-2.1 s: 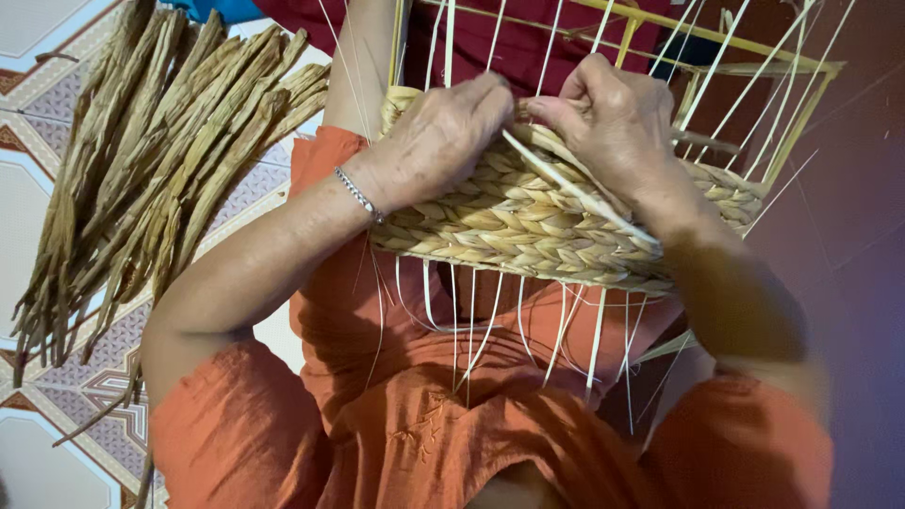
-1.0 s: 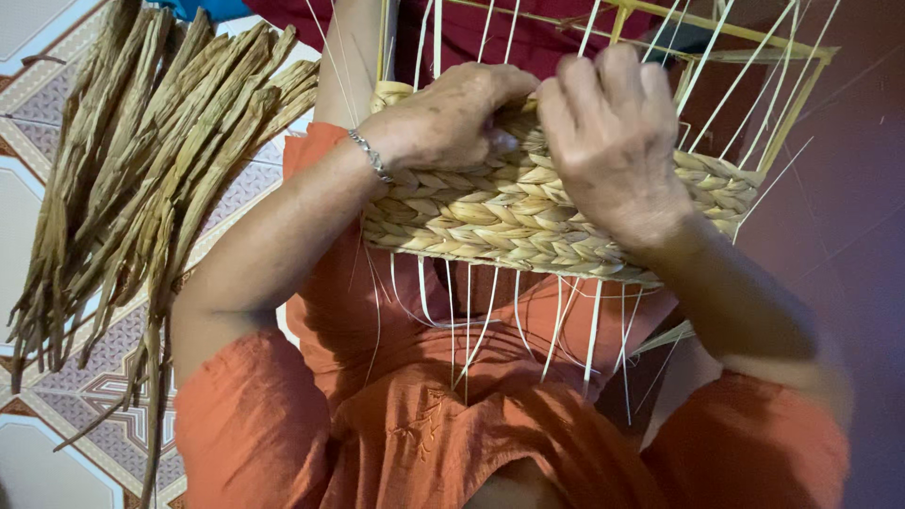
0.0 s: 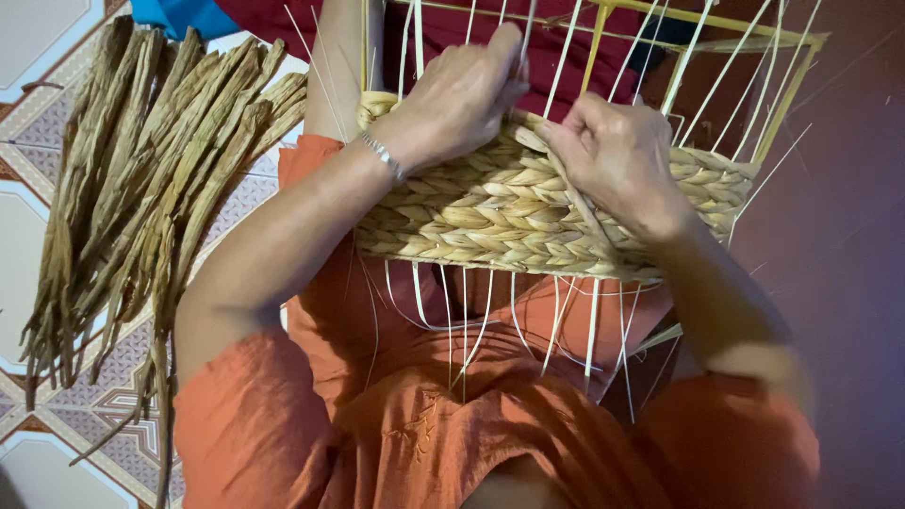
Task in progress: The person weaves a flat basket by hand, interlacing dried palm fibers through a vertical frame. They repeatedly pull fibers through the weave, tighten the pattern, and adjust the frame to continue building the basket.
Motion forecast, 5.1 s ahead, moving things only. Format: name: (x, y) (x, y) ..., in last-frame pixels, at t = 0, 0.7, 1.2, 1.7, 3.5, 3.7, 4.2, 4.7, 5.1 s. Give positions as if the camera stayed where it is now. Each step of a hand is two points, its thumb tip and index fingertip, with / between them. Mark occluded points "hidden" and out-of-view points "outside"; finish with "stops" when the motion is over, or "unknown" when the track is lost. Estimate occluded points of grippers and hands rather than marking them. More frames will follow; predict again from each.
dried fiber strand: hidden hidden hidden (303, 187) (163, 478) stops
dried fiber strand: hidden hidden hidden hidden hidden (210, 213) (396, 195) (464, 146) (516, 109)
left hand: (513, 88)/(503, 72) (175, 83)/(189, 93) (235, 151)/(216, 143) (347, 203)/(334, 190) (249, 180)/(231, 165) (241, 178)/(232, 178) (340, 241)/(325, 217) (466, 79)/(458, 57) (478, 120)/(473, 110)
right hand: (547, 129)/(570, 146) (655, 132)/(658, 144) (638, 144)/(632, 147) (428, 192)/(423, 180) (356, 242)/(347, 230) (357, 227)/(350, 214) (487, 137)/(477, 128) (797, 78)/(801, 76) (545, 107)/(549, 120)

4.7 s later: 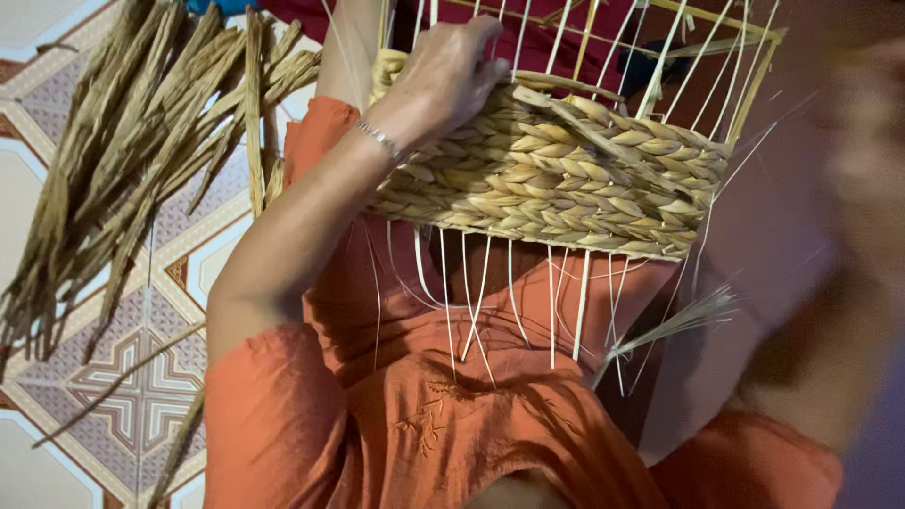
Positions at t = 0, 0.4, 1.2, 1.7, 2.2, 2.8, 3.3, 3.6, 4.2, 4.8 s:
dried fiber strand: (498, 132) (551, 98) (576, 140) (593, 119) (601, 140) (580, 145) (586, 139) (565, 128) hidden hidden
dried fiber strand: hidden hidden hidden hidden hidden hidden hidden hidden (200, 79) (834, 272)
left hand: (501, 65)/(495, 42) (512, 108)/(509, 96) (513, 82)/(542, 22) (538, 112)/(568, 96) (583, 75)/(574, 81) (564, 84)/(556, 64) (412, 45)/(399, 13) unknown
right hand: (837, 85)/(840, 84) (580, 99)/(582, 113) (550, 147)/(571, 133) (644, 58)/(642, 70) (615, 113)/(620, 121) (595, 127)/(619, 151) (629, 145)/(643, 152) (629, 146)/(626, 146) (509, 153)/(505, 149) outside

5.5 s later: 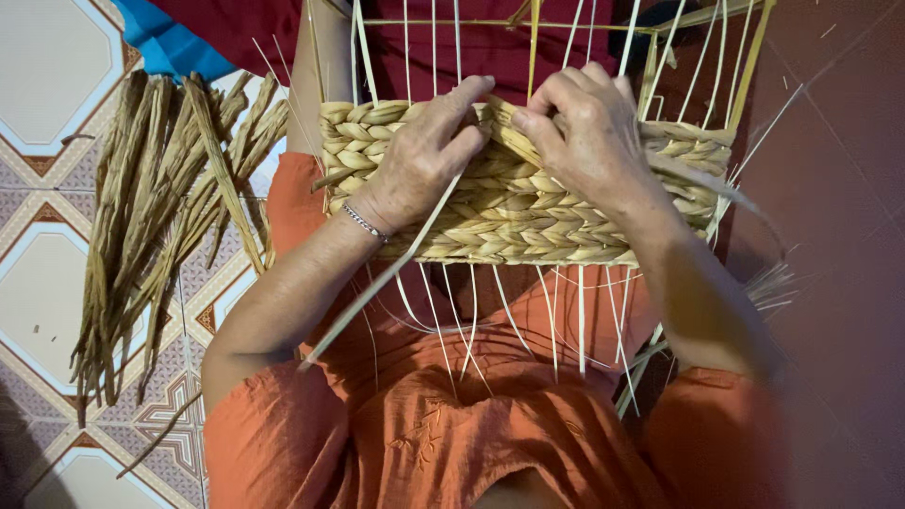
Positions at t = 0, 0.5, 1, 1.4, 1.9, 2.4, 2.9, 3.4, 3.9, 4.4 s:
dried fiber strand: (495, 120) (530, 131) (559, 130) (565, 73) (545, 30) (521, 26) (565, 34) (554, 63) (548, 75) (557, 104)
left hand: (474, 143)/(469, 132) (486, 90)/(491, 57) (502, 116)/(526, 100) (515, 90)/(523, 85) (513, 71)/(504, 77) (516, 92)/(519, 106) (337, 90)/(343, 79) (314, 88)/(321, 102) (309, 96)/(321, 110) (310, 95)/(321, 112)
right hand: (524, 117)/(541, 121) (542, 123)/(550, 121) (581, 147)/(584, 135) (600, 46)/(600, 30) (546, 80)/(544, 66) (539, 67)/(524, 57) (584, 53)/(573, 18) (599, 94)/(583, 104) (589, 87)/(573, 99) (591, 149)/(592, 134)

